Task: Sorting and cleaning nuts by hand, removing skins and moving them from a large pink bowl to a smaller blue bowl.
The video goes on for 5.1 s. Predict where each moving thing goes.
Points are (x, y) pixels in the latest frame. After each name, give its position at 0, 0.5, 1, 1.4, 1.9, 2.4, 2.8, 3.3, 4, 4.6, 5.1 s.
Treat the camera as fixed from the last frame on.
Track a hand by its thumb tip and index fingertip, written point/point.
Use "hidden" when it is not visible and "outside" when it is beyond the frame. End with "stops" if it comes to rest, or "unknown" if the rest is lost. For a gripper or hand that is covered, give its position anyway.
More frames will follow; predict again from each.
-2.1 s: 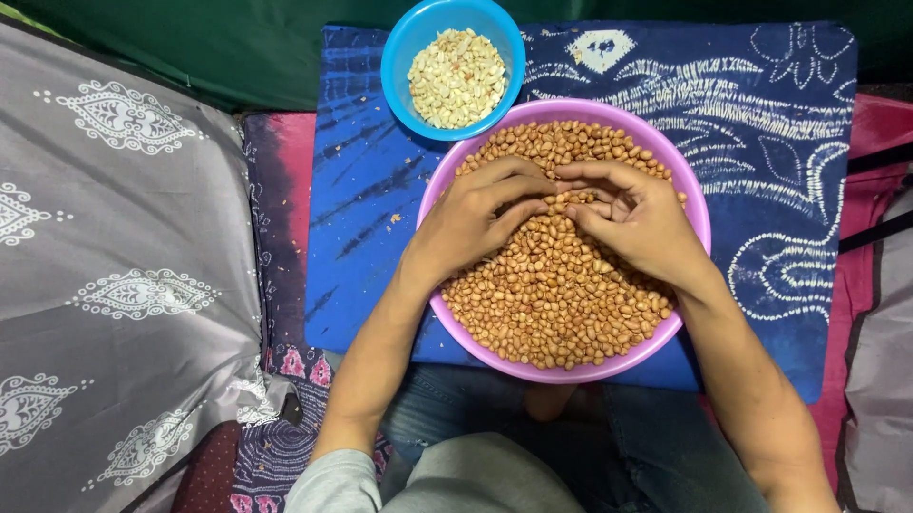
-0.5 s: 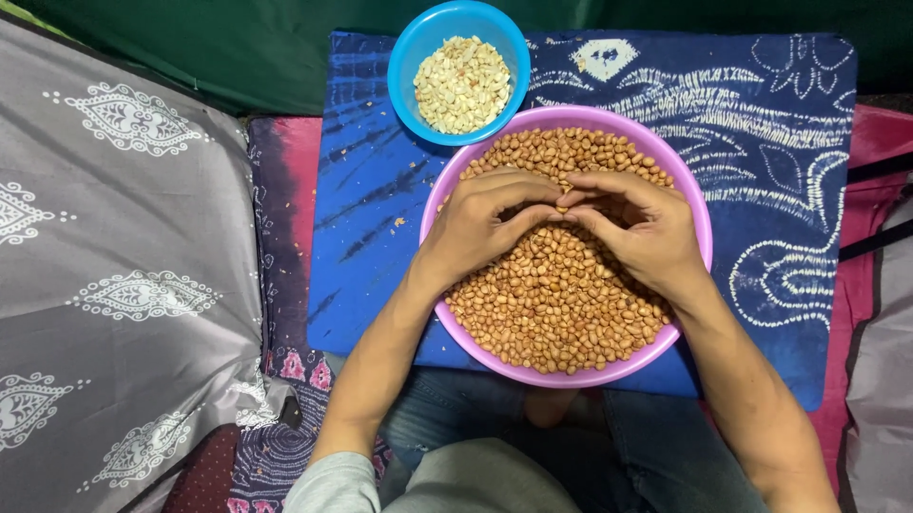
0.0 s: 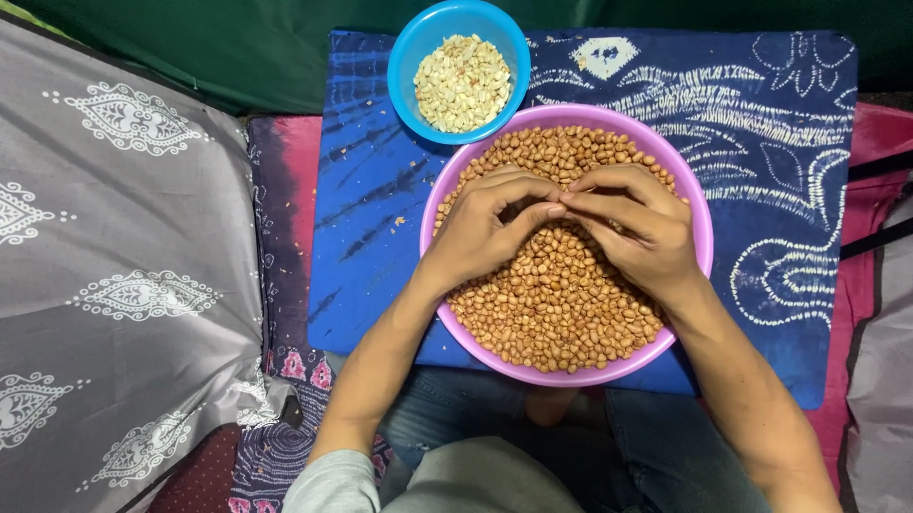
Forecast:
left hand: (556, 210)/(562, 202) (556, 208)/(560, 201) (557, 205)/(562, 200) (559, 208)/(565, 202) (557, 217)/(560, 208) (562, 215)/(565, 204) (562, 210)/(567, 201) (556, 210)/(565, 197) (547, 200)/(554, 185) (546, 206)/(556, 191) (560, 200)/(567, 191)
right hand: (573, 205)/(569, 200) (575, 203)/(574, 210) (576, 202)/(578, 210) (571, 203)/(574, 200) (572, 209)/(570, 211) (569, 206)/(571, 199) (573, 205)/(579, 208) (572, 206)/(580, 203) (589, 201)/(592, 176) (580, 210)/(579, 185) (578, 208)/(582, 194)

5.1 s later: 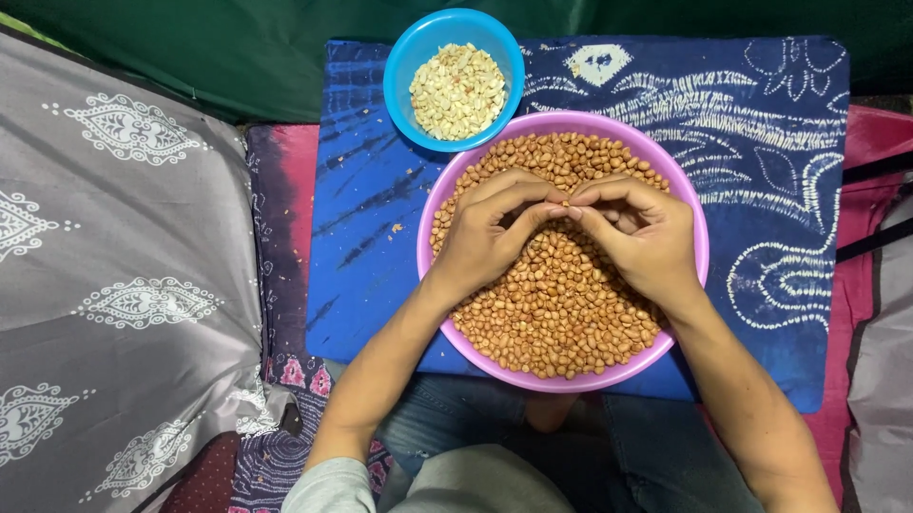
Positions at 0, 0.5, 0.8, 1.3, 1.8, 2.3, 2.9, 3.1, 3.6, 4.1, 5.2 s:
peanut: (565, 204) (564, 205) (563, 209) (553, 205) (558, 208) (559, 206) (557, 208) (558, 208) (555, 224) (556, 226) (551, 216)
left hand: (558, 206)/(565, 197) (557, 203)/(565, 199) (547, 208)/(560, 200) (547, 198)/(554, 199) (550, 204)/(556, 200) (553, 205)/(556, 203) (551, 206)/(554, 206) (551, 205)/(554, 203) (547, 222)/(555, 215) (543, 229)/(553, 222) (548, 227)/(559, 215)
right hand: (577, 213)/(581, 200) (573, 215)/(576, 201) (574, 212)/(575, 207) (566, 209)/(565, 204) (573, 209)/(573, 211) (572, 210)/(572, 214) (567, 206)/(569, 211) (570, 205)/(569, 209) (560, 223)/(561, 215) (568, 220)/(569, 229) (565, 216)/(563, 216)

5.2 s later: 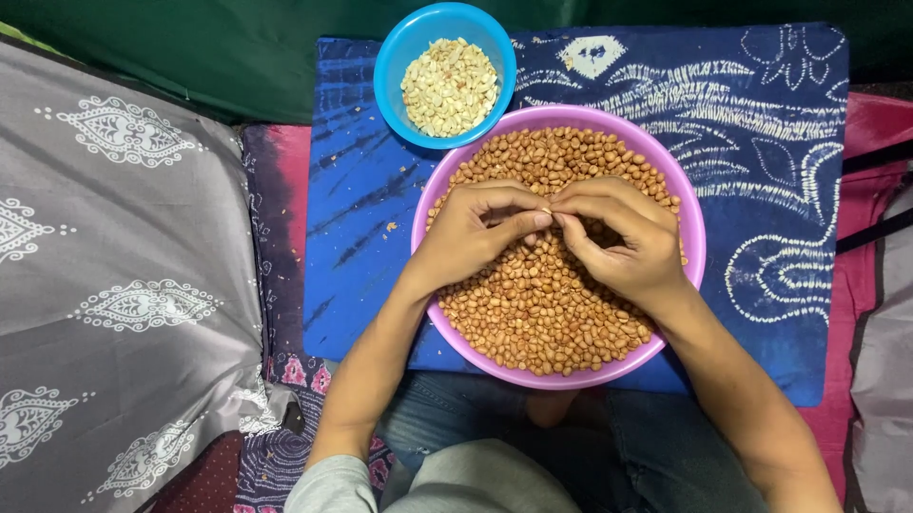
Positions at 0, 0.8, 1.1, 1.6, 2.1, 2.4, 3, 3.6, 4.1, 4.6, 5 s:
left hand: (545, 222)/(557, 210) (538, 217)/(553, 214) (537, 214)/(553, 210) (532, 217)/(549, 215) (538, 212)/(549, 202) (540, 207)/(546, 199) (545, 217)/(552, 204) (553, 212)/(556, 205) (543, 199)/(552, 195) stops
right hand: (562, 211)/(560, 211) (564, 213)/(564, 215) (565, 204)/(565, 207) (560, 217)/(555, 214) (567, 210)/(564, 208) (562, 212)/(562, 210) (567, 206)/(565, 210) (578, 200)/(569, 202) (565, 205)/(566, 202) (568, 199)/(568, 202) (571, 210)/(571, 210)

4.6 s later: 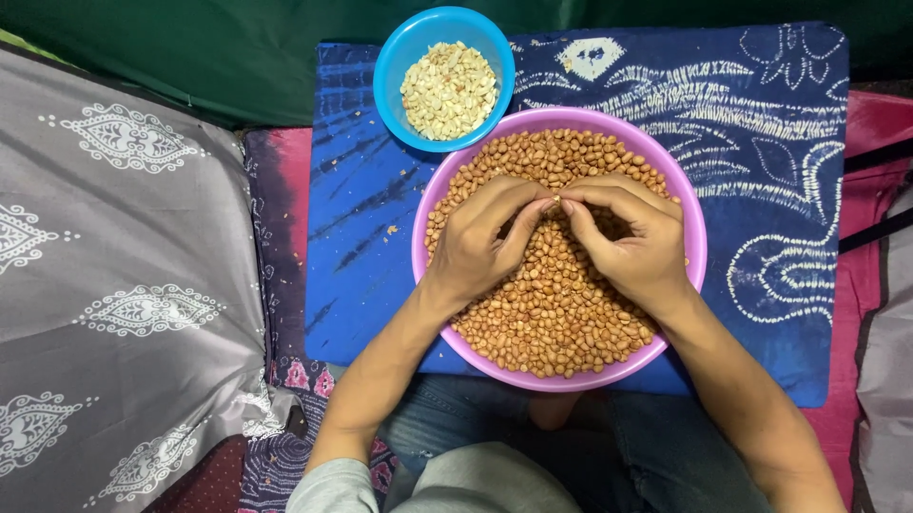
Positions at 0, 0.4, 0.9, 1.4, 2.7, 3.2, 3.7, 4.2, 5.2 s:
peanut: (556, 198) (558, 207) (560, 212) (560, 211) (557, 212) (559, 208) (555, 205) (563, 206) (549, 220)
left hand: (543, 201)/(549, 192) (542, 205)/(553, 197) (543, 210)/(554, 204) (544, 209)/(555, 203) (538, 209)/(552, 201) (541, 211)/(554, 202) (541, 207)/(555, 197) (547, 207)/(559, 201) (560, 241)/(549, 204)
right hand: (568, 198)/(567, 200) (570, 209)/(570, 209) (571, 218)/(572, 212) (574, 220)/(576, 206) (569, 216)/(565, 209) (568, 212)/(571, 187) (572, 209)/(577, 177) (567, 217)/(573, 186) (563, 224)/(558, 215)

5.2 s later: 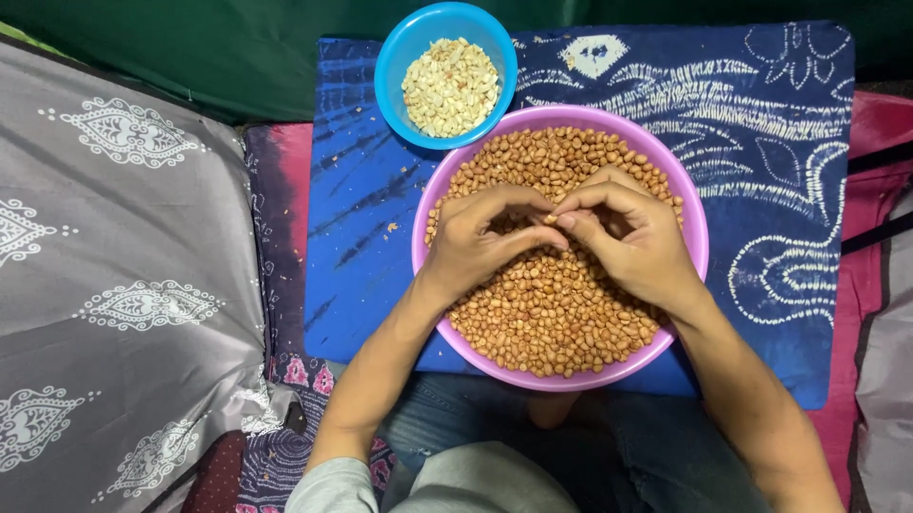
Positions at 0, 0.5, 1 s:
left hand: (562, 239)/(551, 202) (546, 210)/(554, 204) (548, 212)/(549, 205)

